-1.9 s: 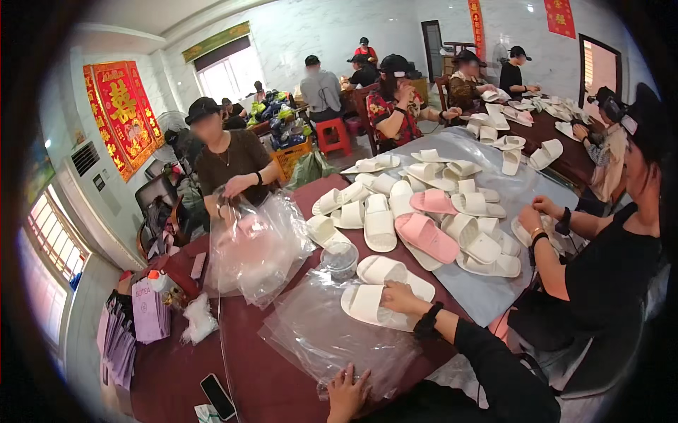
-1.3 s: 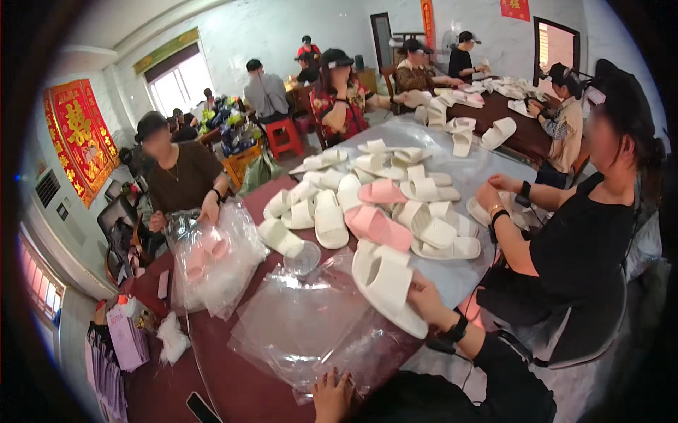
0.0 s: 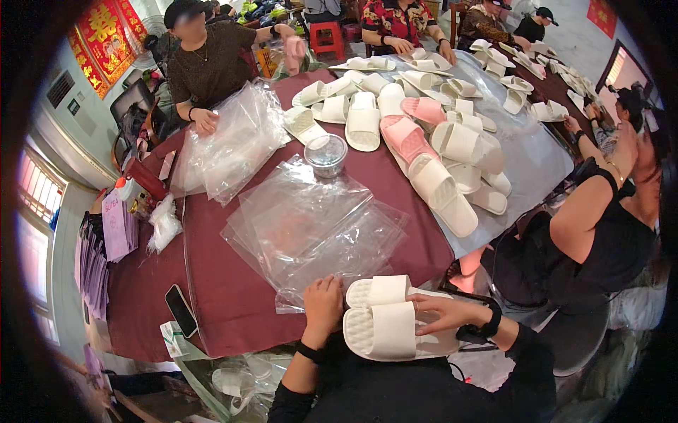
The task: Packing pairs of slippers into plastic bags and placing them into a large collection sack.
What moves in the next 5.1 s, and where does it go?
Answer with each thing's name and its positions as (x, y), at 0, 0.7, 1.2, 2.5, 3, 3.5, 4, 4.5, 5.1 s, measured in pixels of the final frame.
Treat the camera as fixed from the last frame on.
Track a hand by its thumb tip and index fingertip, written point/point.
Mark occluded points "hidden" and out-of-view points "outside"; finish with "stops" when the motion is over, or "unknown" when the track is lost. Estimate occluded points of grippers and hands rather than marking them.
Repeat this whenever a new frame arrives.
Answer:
pair of white slippers: (394, 319) (396, 321) (399, 315) (380, 278) (366, 276) (354, 269) (356, 263) (365, 247) (342, 255)
clear plastic bag: (316, 238) (316, 239) (316, 238) (310, 236) (317, 242) (318, 242) (330, 247) (335, 241) (332, 239)
left hand: (341, 290)/(339, 276) (344, 287)/(343, 279) (334, 276)/(337, 271) (334, 286)/(330, 272) (365, 311)/(354, 283) (368, 310)/(371, 289) (362, 313)/(376, 299) (375, 342)/(391, 329) (332, 300)/(322, 287)
right hand: (418, 337)/(403, 317) (421, 337)/(403, 315) (422, 332)/(408, 311) (386, 303)/(384, 298) (369, 306)/(368, 296) (356, 308)/(355, 288) (359, 308)/(360, 286) (358, 302)/(357, 282) (338, 281)/(341, 271)

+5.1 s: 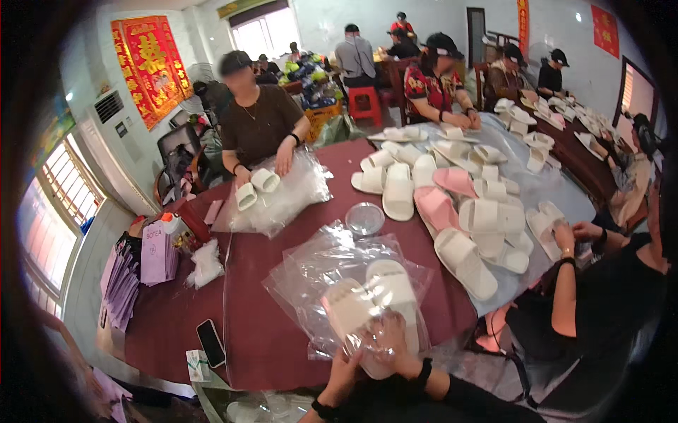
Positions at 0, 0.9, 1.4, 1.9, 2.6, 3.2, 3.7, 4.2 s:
pair of white slippers: (374, 311) (345, 310) (252, 375) (243, 417) (270, 418) hidden hidden hidden
clear plastic bag: (366, 296) (348, 309) (251, 373) (243, 422) outside hidden hidden hidden
left hand: (360, 350)/(352, 339) (310, 325)/(313, 334) (167, 388)/(167, 382) outside outside (235, 419)/(231, 415) (264, 388)/(248, 377) (357, 356)/(354, 337)
right hand: (368, 333)/(371, 325) (386, 332)/(387, 328) (328, 332)/(324, 333) outside/(288, 422) (292, 419)/(291, 416) (322, 396)/(322, 389) (465, 270)/(471, 259) (472, 251)/(468, 240)

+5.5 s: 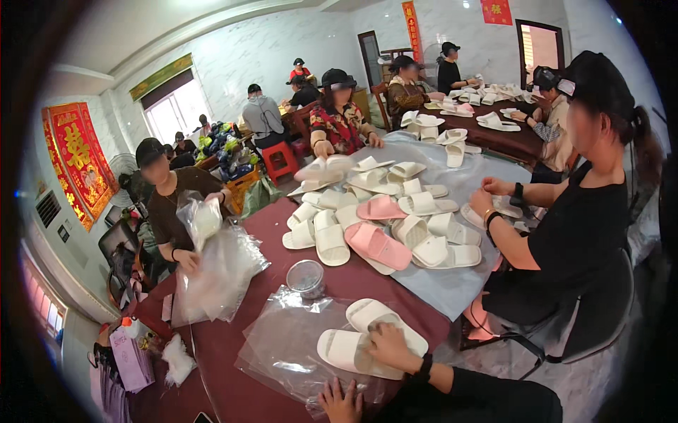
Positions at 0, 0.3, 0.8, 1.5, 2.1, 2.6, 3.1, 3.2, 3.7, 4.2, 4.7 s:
pair of white slippers: (373, 341) (365, 338) (371, 346) (407, 397) (402, 378) (397, 389) (384, 366) (383, 366) (359, 375) (331, 354) (331, 355)
clear plastic bag: (307, 354) (307, 354) (307, 354) (316, 343) (310, 350) (311, 349) (316, 352) (317, 352) stops
left hand: (360, 395)/(353, 383) (357, 395)/(350, 383) (345, 400)/(338, 391) (346, 383)/(343, 378) (341, 391)/(337, 379) (345, 385)/(343, 373) (354, 384)/(353, 368) (359, 383)/(358, 367) (369, 386)/(370, 370) (380, 388)/(382, 374) (345, 408)/(326, 393)
right hand: (364, 346)/(371, 332) (353, 344)/(352, 324) (378, 350)/(365, 340) (410, 394)/(400, 390) (414, 382)/(411, 376) (409, 387)/(401, 378) (391, 382)/(386, 373) (387, 381)/(383, 374) (362, 379)/(362, 373) (329, 358)/(332, 347) (362, 379)/(342, 359)

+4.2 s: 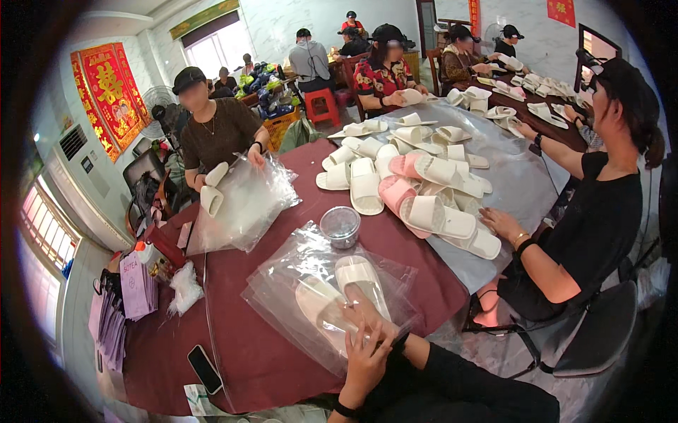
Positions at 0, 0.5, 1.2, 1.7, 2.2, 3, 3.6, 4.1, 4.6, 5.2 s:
pair of white slippers: (344, 304) (344, 304) (344, 302) (344, 302) (344, 302) (341, 382) (228, 417) outside outside outside
clear plastic bag: (337, 301) (335, 301) (326, 301) (324, 297) (332, 295) (351, 374) outside outside outside outside
round clear plastic container: (340, 227) (340, 227) (333, 226) (307, 223) stops
left hand: (385, 348)/(391, 334) (343, 362)/(329, 343) (360, 359)/(342, 339) (360, 358)/(349, 346) (351, 354)/(349, 347) (236, 420)/(236, 412) outside outside outside outside
right hand: (341, 308)/(346, 296) (368, 336)/(353, 311) (331, 247)/(326, 215) (312, 243)/(305, 216) (405, 314)/(392, 289) (335, 367)/(332, 356) outside/(242, 403) (286, 421)/(279, 415) (290, 413)/(285, 409) outside/(297, 421)

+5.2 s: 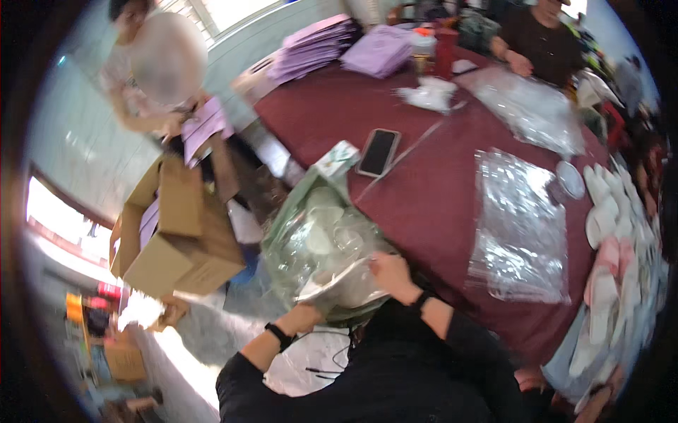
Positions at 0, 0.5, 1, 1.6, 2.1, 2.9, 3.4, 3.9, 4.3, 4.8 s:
pair of white slippers: (612, 301) (612, 301) (612, 301) (612, 301) (607, 298) (559, 280) (558, 277) (557, 279) (550, 272) (545, 298)
left hand: (310, 323)/(318, 322) (304, 317)/(312, 316) (469, 298)/(479, 282) (484, 288)/(504, 260) (475, 308)/(493, 284) (468, 300)/(485, 285) (466, 306)/(485, 292) (464, 306)/(483, 292) (467, 303)/(487, 288) (473, 296)/(486, 277)
right hand: (369, 265)/(373, 263) (367, 287)/(362, 271) (377, 292)/(372, 275) (582, 307)/(592, 302) (608, 294)/(619, 302) (570, 294)/(572, 289) (552, 205)/(558, 193) (554, 265)/(563, 253) (550, 276)/(555, 270) (551, 312)/(558, 301)

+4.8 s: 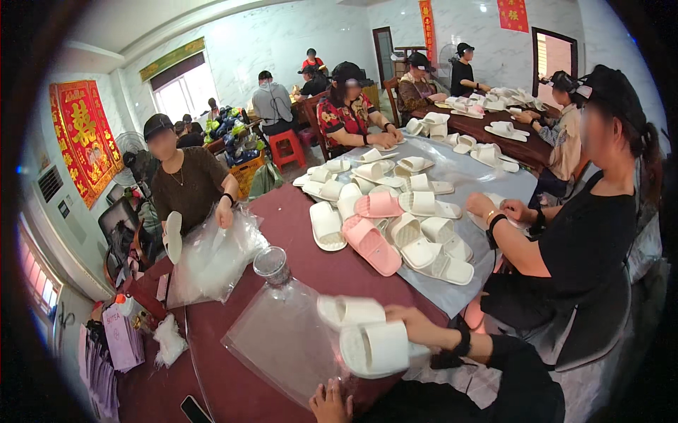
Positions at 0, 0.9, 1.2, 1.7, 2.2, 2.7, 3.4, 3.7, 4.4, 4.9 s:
pair of white slippers: (369, 334) (402, 392) (412, 394) (398, 378) (415, 385) (406, 372) (408, 374) (409, 378) (388, 374) (374, 366)
clear plastic bag: (288, 341) (300, 345) (306, 349) (306, 346) (307, 346) (309, 345) (310, 345) (308, 348) (308, 346) (312, 343)
left hand: (351, 396)/(334, 383) (363, 391)/(358, 374) (356, 386)/(352, 371) (340, 380)/(337, 372) (353, 385)/(351, 368) (351, 384)/(344, 367) (339, 376)/(337, 370) (323, 373)/(325, 373) (338, 376)/(335, 366) (361, 379)/(357, 363)
right hand: (383, 332)/(375, 323) (413, 385)/(411, 382) (418, 387)/(413, 383) (407, 378)/(404, 375) (429, 380)/(420, 376) (413, 374)/(408, 371) (417, 376)/(413, 371) (417, 377)/(413, 375) (399, 386)/(394, 380) (380, 388)/(381, 376)

